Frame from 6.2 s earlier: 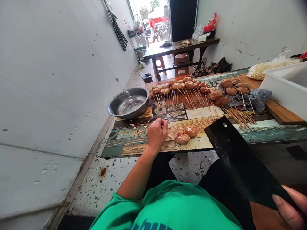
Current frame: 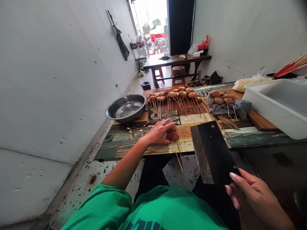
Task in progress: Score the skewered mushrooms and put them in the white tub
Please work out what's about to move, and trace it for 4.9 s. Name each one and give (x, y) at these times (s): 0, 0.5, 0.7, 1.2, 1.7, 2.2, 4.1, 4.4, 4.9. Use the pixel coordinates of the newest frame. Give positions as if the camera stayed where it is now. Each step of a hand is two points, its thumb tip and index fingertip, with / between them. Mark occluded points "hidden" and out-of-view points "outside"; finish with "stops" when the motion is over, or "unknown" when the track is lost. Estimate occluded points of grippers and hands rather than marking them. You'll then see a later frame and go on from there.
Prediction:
black cleaver with wooden handle: (215, 157) (194, 151) (193, 150) (192, 149) (205, 161) (188, 153) (209, 163) (203, 152) (201, 151)
left hand: (169, 143)/(175, 125) (171, 140)/(172, 136) (172, 140)/(172, 137) (172, 139)/(172, 138) (174, 141)/(174, 139) (174, 143)/(175, 142) (177, 139)/(174, 137) stops
right hand: (228, 170)/(231, 187) (203, 160)/(211, 174) (202, 159)/(210, 173) (201, 157)/(209, 171) (216, 176)/(216, 180) (217, 178)/(206, 170) (221, 175)/(226, 189) (216, 160)/(222, 174) (214, 158)/(220, 172)

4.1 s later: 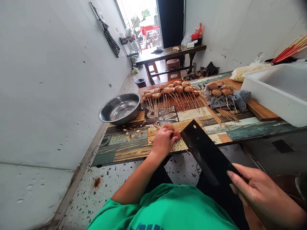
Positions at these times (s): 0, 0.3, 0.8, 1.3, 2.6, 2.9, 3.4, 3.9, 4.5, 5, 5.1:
black cleaver with wooden handle: (211, 160) (204, 149) (201, 149) (201, 149) (208, 147) (198, 137) (192, 137) (188, 133) (186, 140) (177, 139) (178, 139)
left hand: (176, 137)/(173, 135) (174, 138)/(174, 133) (175, 138)/(174, 133) (174, 138)/(174, 134) (149, 128)/(149, 130) (160, 129)/(159, 133) (171, 132)/(173, 129) (171, 131)/(173, 129) (173, 132)/(174, 130) (170, 134)/(173, 133) (170, 134)/(173, 133)
right hand: (224, 172)/(230, 186) (218, 158)/(225, 171) (216, 156)/(223, 168) (214, 156)/(222, 167) (223, 151)/(231, 163) (206, 147)/(216, 154) (198, 146)/(209, 153) (194, 141)/(204, 144) (202, 156)/(200, 161) (205, 164)/(196, 166) (205, 165)/(196, 166)

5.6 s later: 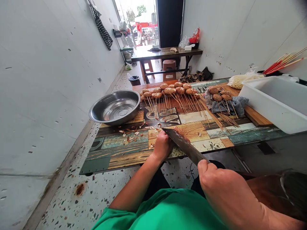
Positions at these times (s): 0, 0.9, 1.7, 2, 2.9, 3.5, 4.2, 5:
black cleaver with wooden handle: (186, 148) (180, 137) (218, 142) (228, 146) (230, 154) (204, 153) (202, 153) (192, 153)
left hand: (172, 138)/(178, 135) (175, 137)/(178, 137) (178, 130)/(178, 131) (160, 119)/(151, 125) (179, 148)/(184, 132) (177, 142)/(177, 136) (176, 140)/(177, 136) (178, 143)/(178, 142)
right hand: (215, 173)/(208, 173) (200, 157)/(194, 159) (230, 158)/(235, 171) (244, 164)/(246, 179) (246, 174)/(248, 188) (216, 166)/(221, 179) (215, 166)/(219, 178) (216, 177)/(207, 173)

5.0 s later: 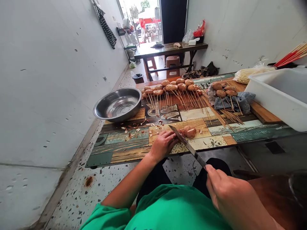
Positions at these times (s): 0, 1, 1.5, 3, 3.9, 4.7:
black cleaver with wooden handle: (191, 150) (193, 137) (222, 143) (207, 148) (225, 126) (237, 145)
skewer with two brown mushrooms: (186, 133) (182, 137) (188, 134) (192, 133) stops
left hand: (177, 140)/(178, 139) (179, 141)/(178, 137) (192, 137)/(187, 131) (192, 137)/(189, 133) (193, 139)/(190, 132) (193, 134)/(194, 133)
right hand: (215, 175)/(206, 171) (209, 159)/(205, 163) (235, 158)/(242, 170) (234, 178)/(223, 175) (238, 142)/(237, 152) (248, 164)/(252, 176)

